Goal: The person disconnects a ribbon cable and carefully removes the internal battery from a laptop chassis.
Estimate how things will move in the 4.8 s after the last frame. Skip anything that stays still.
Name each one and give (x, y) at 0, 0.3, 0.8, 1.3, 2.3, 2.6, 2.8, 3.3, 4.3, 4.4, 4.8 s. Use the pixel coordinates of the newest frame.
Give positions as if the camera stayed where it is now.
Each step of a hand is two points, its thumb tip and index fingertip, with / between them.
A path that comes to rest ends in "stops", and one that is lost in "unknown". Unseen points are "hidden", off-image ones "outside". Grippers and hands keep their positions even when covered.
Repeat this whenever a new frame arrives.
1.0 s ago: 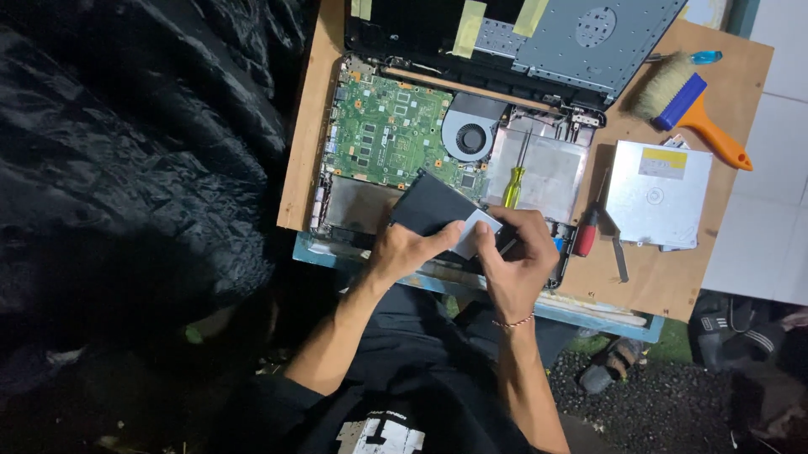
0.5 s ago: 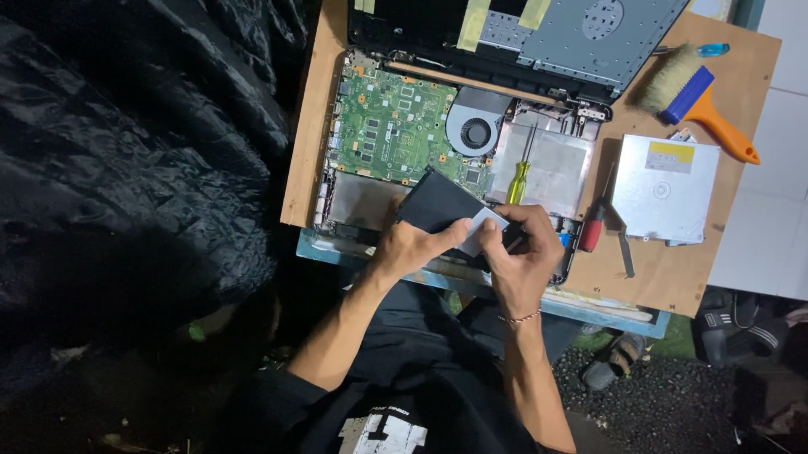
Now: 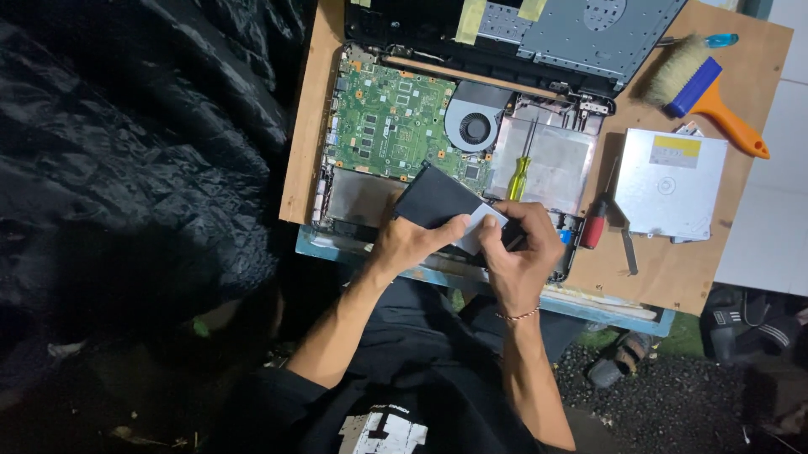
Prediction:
left hand: (472, 214)/(449, 228) (464, 213)/(455, 216) (472, 214)/(449, 235) (467, 212)/(439, 234) (469, 220)/(445, 229) (471, 220)/(449, 226) (471, 213)/(449, 230) (464, 223)/(447, 231) (466, 222)/(441, 241) (475, 221)/(448, 240) (465, 221)/(439, 242)

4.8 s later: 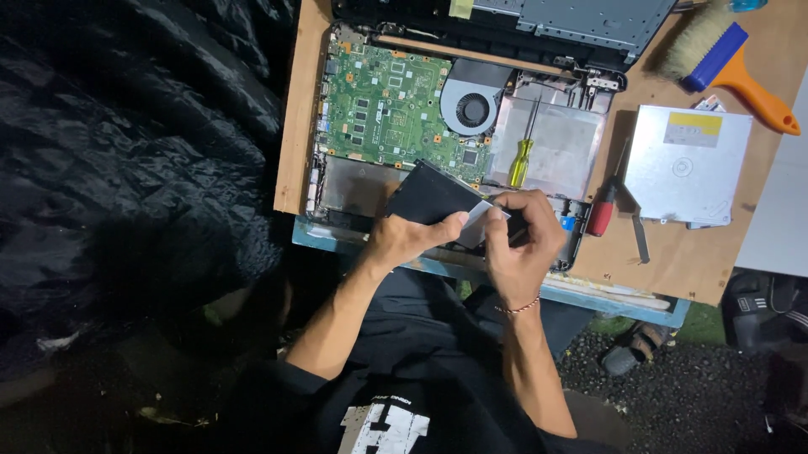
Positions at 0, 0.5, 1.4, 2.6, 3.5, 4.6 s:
left hand: (461, 210)/(434, 232) (463, 209)/(440, 231) (462, 211)/(443, 228) (460, 198)/(445, 214) (465, 191)/(448, 200) (462, 189)/(448, 198)
right hand: (494, 206)/(492, 207) (499, 204)/(493, 208) (501, 203)/(492, 206) (482, 203)/(505, 188) (486, 183)/(485, 186) (505, 187)/(500, 184)

